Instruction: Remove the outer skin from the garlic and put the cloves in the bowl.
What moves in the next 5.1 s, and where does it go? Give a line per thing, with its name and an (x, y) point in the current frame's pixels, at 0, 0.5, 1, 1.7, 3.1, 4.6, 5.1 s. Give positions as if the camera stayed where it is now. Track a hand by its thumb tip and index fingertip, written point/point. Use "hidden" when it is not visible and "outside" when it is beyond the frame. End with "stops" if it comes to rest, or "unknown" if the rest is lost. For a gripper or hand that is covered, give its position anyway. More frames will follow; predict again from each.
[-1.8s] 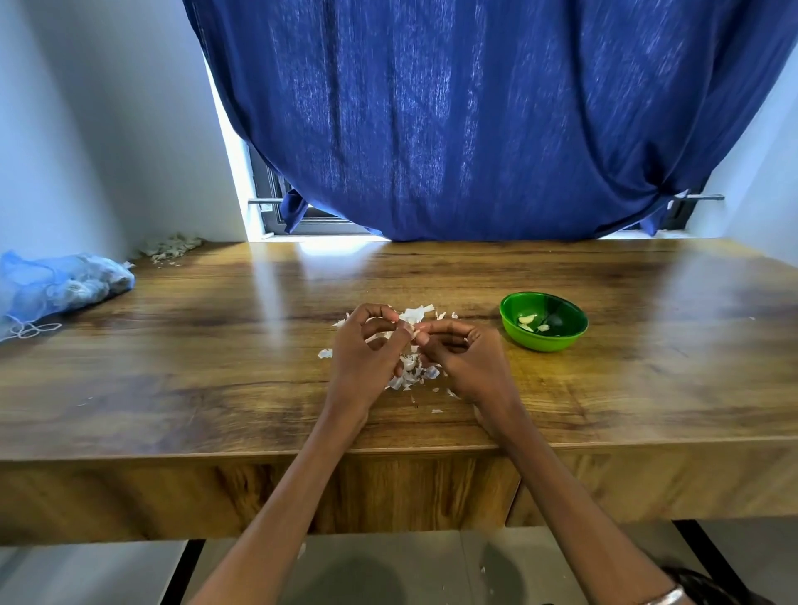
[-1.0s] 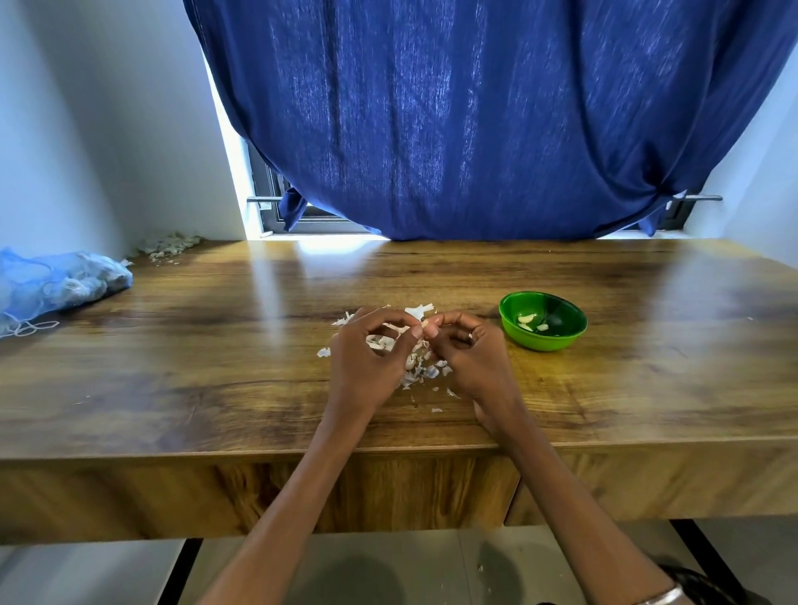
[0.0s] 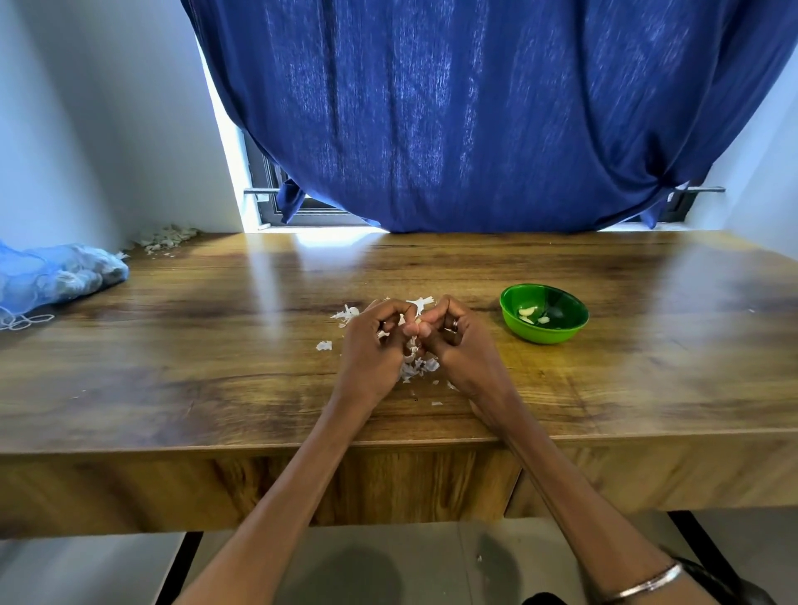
left hand: (409, 327)/(413, 326) (399, 322)/(406, 321) (384, 316)/(402, 304) (412, 320)/(415, 316) (413, 336)/(410, 334) (398, 327)/(409, 323) (403, 319)/(404, 315)
right hand: (417, 333)/(424, 331) (418, 327)/(419, 317) (425, 322)/(422, 310) (421, 320)/(420, 319) (412, 336)/(416, 325) (410, 329)/(413, 318) (411, 323)/(415, 311)

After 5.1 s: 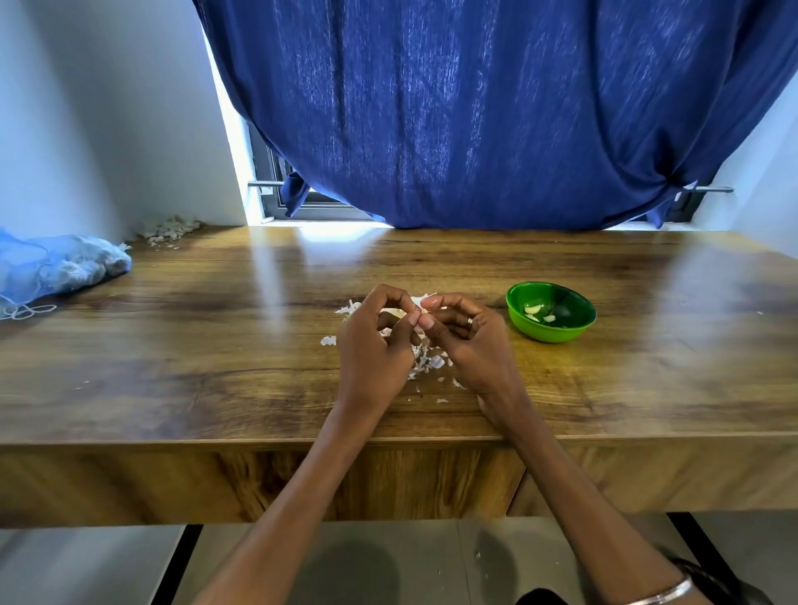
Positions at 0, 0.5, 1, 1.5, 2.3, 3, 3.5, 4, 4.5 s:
left hand: (410, 315)/(410, 311) (405, 305)/(410, 302) (404, 318)/(415, 291) (411, 311)/(412, 310) (392, 320)/(406, 318) (415, 318)/(422, 307) (415, 315)/(416, 313) (413, 309)/(424, 319) (394, 312)/(406, 308)
right hand: (418, 319)/(422, 307) (437, 313)/(432, 302) (437, 319)/(433, 306) (424, 321)/(424, 318) (414, 322)/(419, 319) (428, 324)/(417, 319) (417, 322)/(405, 332) (423, 320)/(413, 331) (430, 325)/(418, 319)

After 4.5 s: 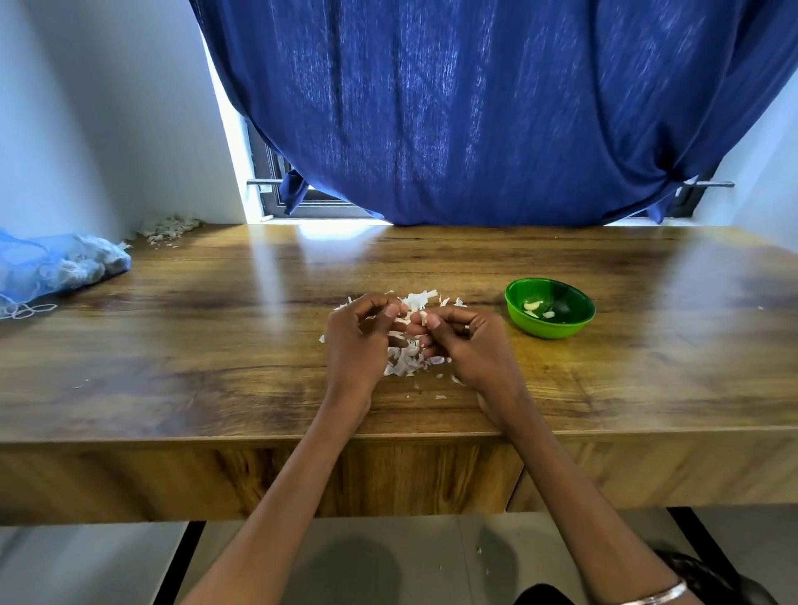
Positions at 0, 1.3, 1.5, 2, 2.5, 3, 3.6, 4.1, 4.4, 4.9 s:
garlic clove: hidden hidden hidden (374, 316) (394, 297) (411, 303) (412, 314) (406, 306) stops
left hand: (392, 309)/(404, 305) (356, 308)/(382, 315) (347, 271)/(375, 300) (328, 298)/(345, 282) (384, 294)/(386, 275) (417, 307)/(402, 299) (401, 305)/(407, 318) (389, 312)/(403, 312) (388, 313)/(406, 312) (395, 298)/(403, 295)
right hand: (428, 322)/(416, 316) (441, 296)/(437, 308) (410, 307)/(397, 304) (377, 320)/(365, 313) (398, 302)/(394, 299) (415, 309)/(410, 300) (412, 320)/(408, 317) (406, 314)/(413, 315) (404, 319)/(414, 313) (418, 306)/(416, 309)

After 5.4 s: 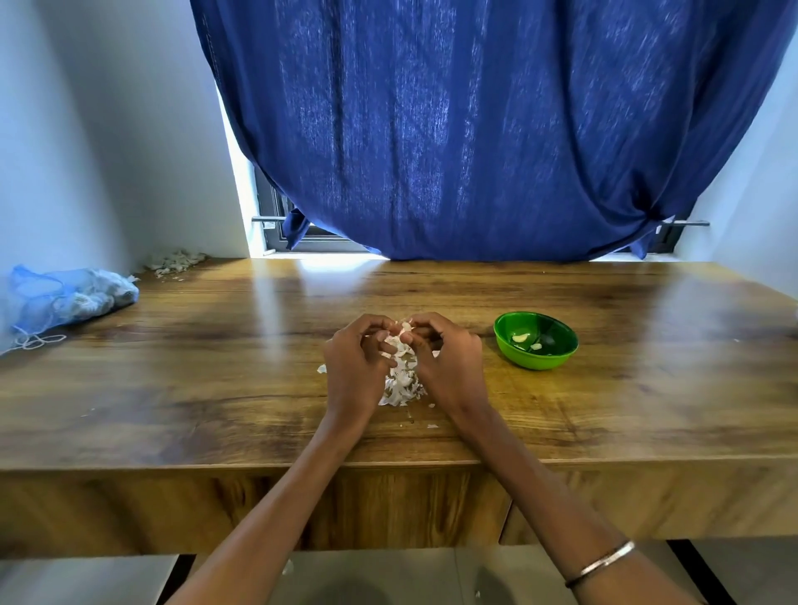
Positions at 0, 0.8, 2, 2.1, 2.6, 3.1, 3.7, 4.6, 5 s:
left hand: (377, 332)/(393, 324) (406, 340)/(395, 332) (401, 336)/(408, 326) (398, 333)/(404, 326) (400, 336)/(403, 331) (380, 328)/(397, 322) (382, 327)/(393, 318) (399, 332)/(400, 324) (391, 343)/(399, 330)
right hand: (405, 335)/(408, 321) (412, 332)/(406, 328) (417, 334)/(416, 331) (414, 337)/(410, 337) (410, 342)/(404, 335) (404, 334)/(395, 328) (409, 339)/(407, 330) (405, 342)/(404, 330) (402, 346)/(396, 338)

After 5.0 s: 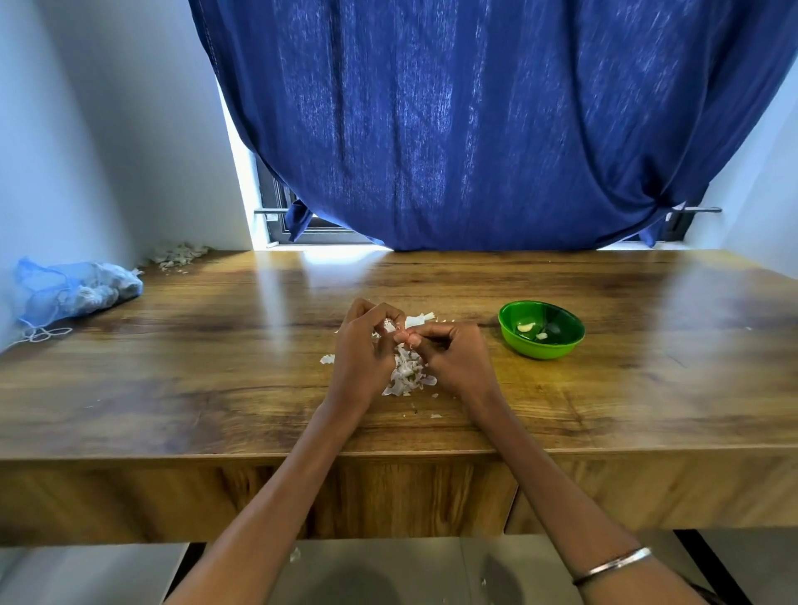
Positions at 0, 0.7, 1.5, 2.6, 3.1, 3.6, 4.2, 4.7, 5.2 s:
garlic clove: (404, 334) (403, 320) (411, 313) (420, 314) (410, 323) stops
left hand: (394, 333)/(402, 320) (375, 329)/(394, 311) (382, 328)/(399, 316) (401, 313)/(407, 308) (408, 323)/(408, 316) (408, 331)/(410, 327) stops
right hand: (405, 336)/(399, 329) (407, 328)/(401, 323) (416, 318)/(411, 316) (420, 319)/(419, 313) (414, 332)/(413, 321) (413, 337)/(413, 326) stops

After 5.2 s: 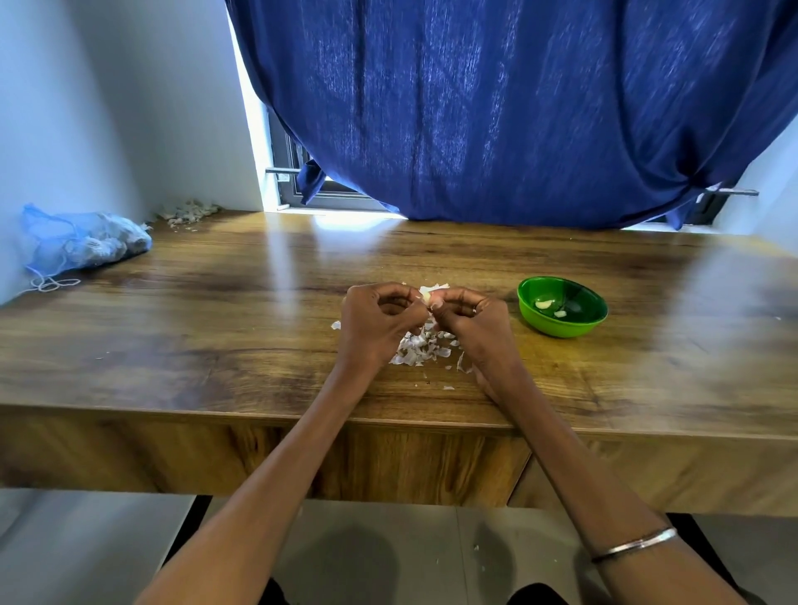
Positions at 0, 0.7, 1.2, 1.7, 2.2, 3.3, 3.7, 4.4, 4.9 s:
left hand: (423, 305)/(423, 301) (426, 314)/(423, 309) (427, 307)/(424, 300) (425, 295)/(426, 292) (430, 285)/(429, 287) (417, 292)/(422, 288) stops

